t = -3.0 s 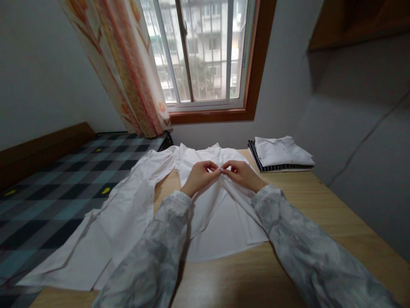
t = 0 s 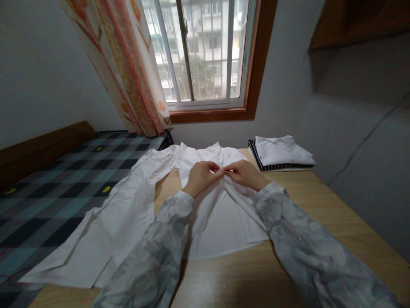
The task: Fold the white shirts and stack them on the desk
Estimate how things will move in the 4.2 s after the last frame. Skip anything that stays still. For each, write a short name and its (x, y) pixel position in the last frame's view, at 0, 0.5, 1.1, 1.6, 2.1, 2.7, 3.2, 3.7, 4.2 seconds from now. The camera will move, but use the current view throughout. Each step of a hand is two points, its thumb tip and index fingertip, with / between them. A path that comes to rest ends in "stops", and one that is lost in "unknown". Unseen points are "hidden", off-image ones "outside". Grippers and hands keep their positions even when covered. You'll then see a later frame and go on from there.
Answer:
left hand: (222, 171)/(221, 172) (222, 171)/(222, 171) (223, 174)/(223, 174) (226, 180)/(222, 179) (226, 181)/(222, 181) (223, 181)/(222, 180) (224, 180)/(222, 179) (225, 180)/(222, 180) (219, 184)/(213, 191)
right hand: (224, 173)/(220, 173) (223, 172)/(221, 175) (223, 176)/(225, 180) (225, 179)/(225, 185) (224, 180)/(224, 186) (224, 180)/(223, 184) (223, 177)/(224, 182) (224, 177)/(223, 181) (243, 172)/(249, 166)

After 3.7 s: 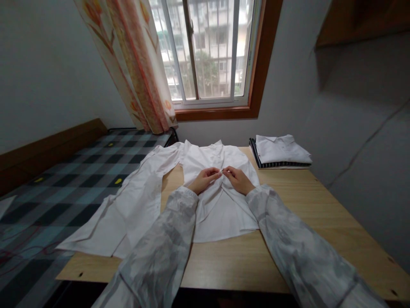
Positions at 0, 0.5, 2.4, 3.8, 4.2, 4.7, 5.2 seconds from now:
white long-sleeved shirt: (220, 190) (223, 190) (224, 192) (225, 193) (222, 196) (217, 201) (208, 201)
left hand: (224, 175)/(221, 175) (218, 178)/(213, 184) (219, 182)/(214, 188) (217, 183)/(213, 175) (228, 174)/(220, 177) (221, 186)/(219, 188) (221, 170)/(217, 158)
right hand: (223, 172)/(223, 176) (242, 169)/(248, 163) (226, 181)/(235, 188) (246, 173)/(243, 169) (235, 177)/(231, 177) unknown

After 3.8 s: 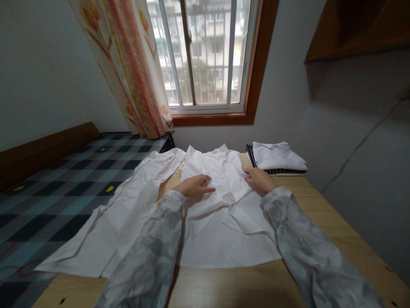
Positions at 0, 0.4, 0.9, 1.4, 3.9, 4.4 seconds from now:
white long-sleeved shirt: (224, 202) (221, 204) (216, 210) (207, 211) (206, 186) (204, 195)
left hand: (215, 191)/(212, 183) (227, 182)/(219, 185) (220, 195)/(217, 196) (220, 177)/(216, 165) (173, 161)/(174, 162) (199, 192)/(202, 174)
right hand: (245, 180)/(242, 177) (234, 185)/(230, 185) unknown

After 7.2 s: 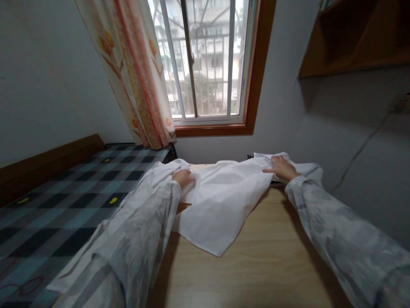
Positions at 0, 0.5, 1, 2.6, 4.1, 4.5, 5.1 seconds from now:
white long-sleeved shirt: (221, 197) (214, 188) (215, 187) (241, 211) (235, 222) (234, 225) (235, 227)
left hand: (197, 179)/(192, 177) (174, 155)/(173, 156) (168, 176)/(163, 179) (201, 199)/(197, 197) (193, 193)/(186, 189) (186, 199)/(184, 193) (207, 216)/(207, 193)
right hand: (263, 170)/(270, 161) (267, 160)/(269, 160) (262, 167)/(264, 161) (286, 182)/(281, 176) (268, 183)/(276, 188) (268, 193)/(277, 192) (295, 178)/(300, 173)

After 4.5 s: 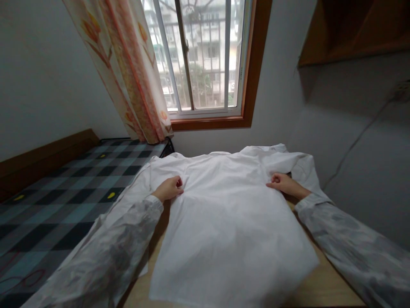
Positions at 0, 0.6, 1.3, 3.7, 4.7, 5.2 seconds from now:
left hand: (182, 192)/(180, 187) (203, 208)/(203, 186) (215, 221)/(220, 193) (197, 181)/(197, 185) (202, 178)/(197, 180) unknown
right hand: (263, 184)/(272, 183) (290, 169)/(295, 164) (302, 162)/(304, 157) (260, 170)/(261, 175) (258, 167)/(264, 174) (263, 165)/(265, 170)

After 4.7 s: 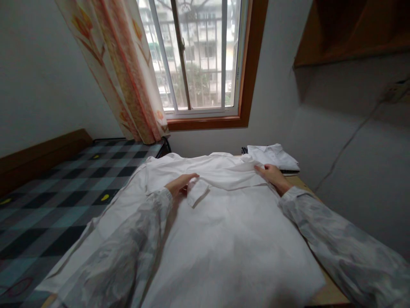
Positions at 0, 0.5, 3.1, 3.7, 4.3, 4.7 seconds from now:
white long-sleeved shirt: (229, 219) (231, 220) (223, 222) (211, 222) (211, 217) (209, 213)
right hand: (256, 168)/(261, 175) (260, 165)/(262, 170) (260, 169)/(262, 165) (244, 172)/(247, 161) (241, 160)/(241, 153) (239, 165)/(240, 159)

